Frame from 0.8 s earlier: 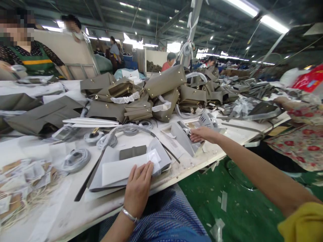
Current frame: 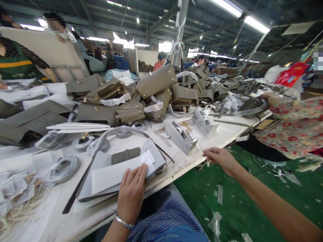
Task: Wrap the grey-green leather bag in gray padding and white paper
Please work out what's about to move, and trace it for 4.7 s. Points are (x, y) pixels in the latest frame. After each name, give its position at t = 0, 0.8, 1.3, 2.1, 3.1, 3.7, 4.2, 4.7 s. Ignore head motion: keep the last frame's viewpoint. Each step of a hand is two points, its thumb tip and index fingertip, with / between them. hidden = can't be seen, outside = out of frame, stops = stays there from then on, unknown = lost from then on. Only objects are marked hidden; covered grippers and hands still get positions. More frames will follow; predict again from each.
small piece of clear tape: (203, 163) (170, 167) (143, 164) hidden hidden hidden hidden hidden
right hand: (202, 151)/(202, 154) (172, 167)/(173, 165) (146, 163)/(146, 159) (142, 158)/(141, 151) (139, 147)/(137, 147) stops

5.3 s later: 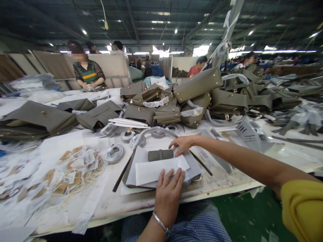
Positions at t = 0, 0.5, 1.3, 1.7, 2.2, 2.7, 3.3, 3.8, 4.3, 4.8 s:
grey-green leather bag with gray padding and white paper: (160, 166) (160, 166) (160, 166) (162, 163) (165, 161) (151, 150) (149, 149) (151, 149) (167, 149) (171, 169)
translucent white paper strip: hidden hidden hidden hidden hidden (206, 154) (199, 171) (175, 215) (162, 218) (159, 206)
left hand: (181, 185)/(186, 173) (182, 185)/(185, 172) (180, 184)/(186, 172) (154, 186)/(164, 172) (152, 187)/(156, 171) (139, 178)/(132, 164) (139, 177)/(130, 164) (139, 177)/(130, 164) (149, 178)/(150, 166) (160, 194)/(167, 186)
right hand: (177, 157)/(169, 149) (176, 157)/(170, 153) (177, 153)/(172, 150) (189, 174)/(178, 165) (180, 190)/(178, 187) (185, 170)/(180, 161) (200, 151)/(200, 151) (179, 175)/(179, 162) (156, 183)/(153, 177) (162, 147)/(166, 148)

